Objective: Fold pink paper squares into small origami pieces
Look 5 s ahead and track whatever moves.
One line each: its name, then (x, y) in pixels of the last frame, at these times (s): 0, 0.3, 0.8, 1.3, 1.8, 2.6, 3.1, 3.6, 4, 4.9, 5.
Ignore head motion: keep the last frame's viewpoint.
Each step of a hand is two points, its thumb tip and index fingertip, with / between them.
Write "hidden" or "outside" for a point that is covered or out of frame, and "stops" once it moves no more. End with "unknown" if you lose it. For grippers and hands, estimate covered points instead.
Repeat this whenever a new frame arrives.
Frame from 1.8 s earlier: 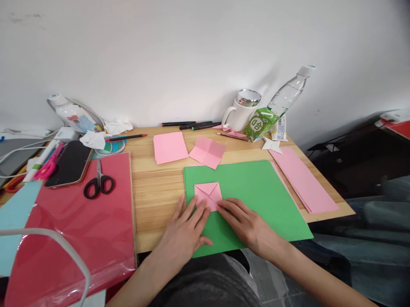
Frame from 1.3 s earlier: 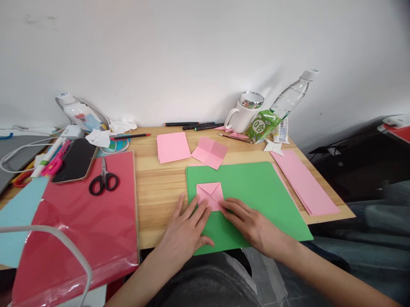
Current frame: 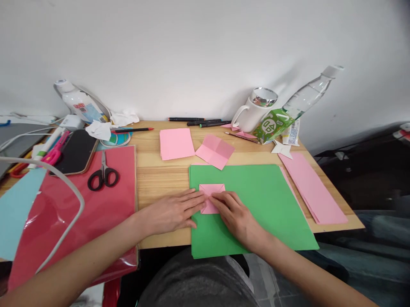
left hand: (198, 229)/(209, 206) (197, 228)/(208, 204) (197, 228)/(209, 204) (195, 226)/(207, 208) (187, 219)/(203, 213) (201, 198)/(197, 206) (196, 182)/(191, 190) (206, 200)/(212, 197) (205, 204)/(215, 195) (207, 205)/(219, 197) (207, 203)/(220, 196)
right hand: (219, 210)/(206, 197) (220, 210)/(207, 200) (221, 210)/(207, 200) (220, 210)/(206, 201) (219, 210)/(207, 206) (216, 214)/(206, 205) (216, 214)/(206, 206) (222, 209)/(208, 199) (228, 195)/(219, 183) (240, 215)/(224, 209) (243, 222)/(225, 214)

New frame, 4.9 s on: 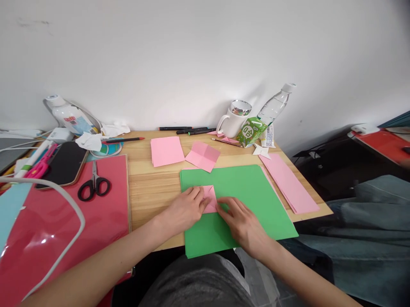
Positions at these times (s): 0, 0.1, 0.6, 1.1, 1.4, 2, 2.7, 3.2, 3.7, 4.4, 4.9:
left hand: (199, 206)/(210, 198) (199, 205)/(210, 197) (195, 229)/(203, 221) (177, 228)/(199, 215) (182, 229)/(198, 216) (189, 221)/(197, 211) (198, 222)/(200, 218) (192, 219)/(198, 206) (186, 228)/(198, 212) (181, 229)/(199, 210) (192, 233)/(201, 215)
right hand: (229, 213)/(215, 209) (232, 218)/(215, 213) (222, 217)/(208, 213) (216, 222)/(200, 212) (214, 221)/(203, 212) (209, 217)/(203, 214) (212, 227)/(203, 214) (206, 203)/(206, 207) (208, 200)/(207, 204) stops

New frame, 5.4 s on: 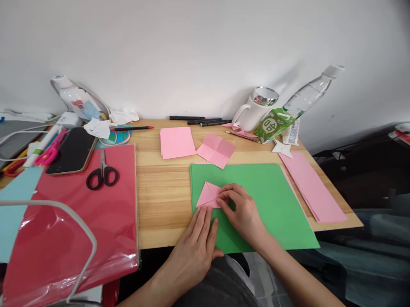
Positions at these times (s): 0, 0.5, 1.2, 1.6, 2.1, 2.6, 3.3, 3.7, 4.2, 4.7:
left hand: (224, 250)/(217, 219) (225, 252)/(217, 220) (201, 219)/(207, 210) (196, 207)/(199, 210) (194, 203)/(194, 209) (221, 236)/(222, 216) (224, 248)/(217, 217) (225, 252)/(217, 214) (230, 246)/(217, 210) (231, 239)/(216, 209)

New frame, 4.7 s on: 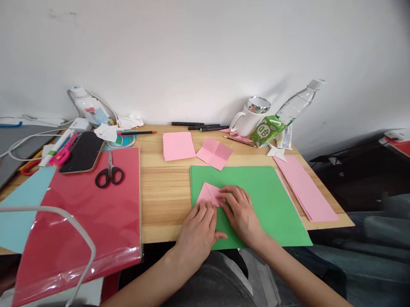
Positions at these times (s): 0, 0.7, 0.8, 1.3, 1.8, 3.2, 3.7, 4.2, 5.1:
folded pink origami paper: (209, 195) (210, 195) (210, 195) (210, 195) (208, 194) (212, 211) stops
left hand: (228, 235)/(215, 208) (220, 231)/(213, 207) (219, 227)/(212, 208) (205, 216)/(208, 209) (201, 216)/(202, 207) (197, 219)/(209, 208) (202, 221)/(210, 208) (205, 219)/(210, 201) (204, 220)/(208, 202)
right hand: (222, 201)/(218, 198) (222, 212)/(209, 206) (223, 211)/(209, 206) (222, 212)/(209, 207) (218, 194)/(215, 194) (214, 207)/(206, 198) (218, 215)/(206, 202) (220, 219)/(209, 207) (219, 218)/(209, 208)

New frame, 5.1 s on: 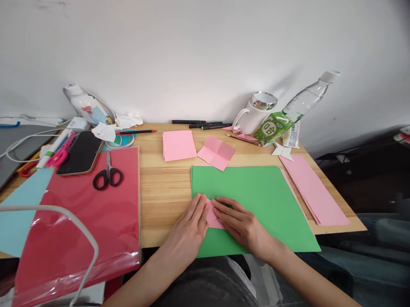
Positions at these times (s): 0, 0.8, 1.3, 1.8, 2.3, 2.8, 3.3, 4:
right hand: (222, 222)/(211, 211) (221, 223)/(210, 211) (221, 224)/(210, 212) (221, 223)/(210, 212) (222, 222)/(211, 212) (222, 222)/(211, 212) (221, 223)/(211, 216) (232, 224)/(223, 223)

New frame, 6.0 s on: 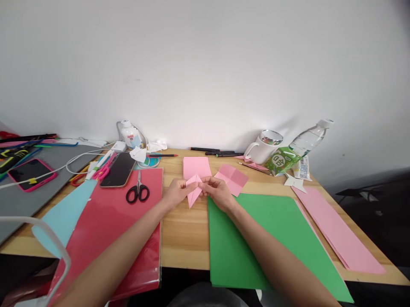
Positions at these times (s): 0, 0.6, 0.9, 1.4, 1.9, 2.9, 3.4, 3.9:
folded pink origami paper: (194, 189) (196, 199) (197, 200) (196, 188) (196, 189) (195, 192) stops
left hand: (201, 184)/(200, 194) (203, 194)/(203, 207) (204, 193)/(203, 206) (198, 185)/(196, 177) (197, 187)/(197, 182) stops
right hand: (199, 185)/(199, 184) (199, 184)/(205, 192) (200, 182)/(204, 193) (200, 185)/(202, 184) (199, 187)/(199, 184) (198, 188)/(196, 185) stops

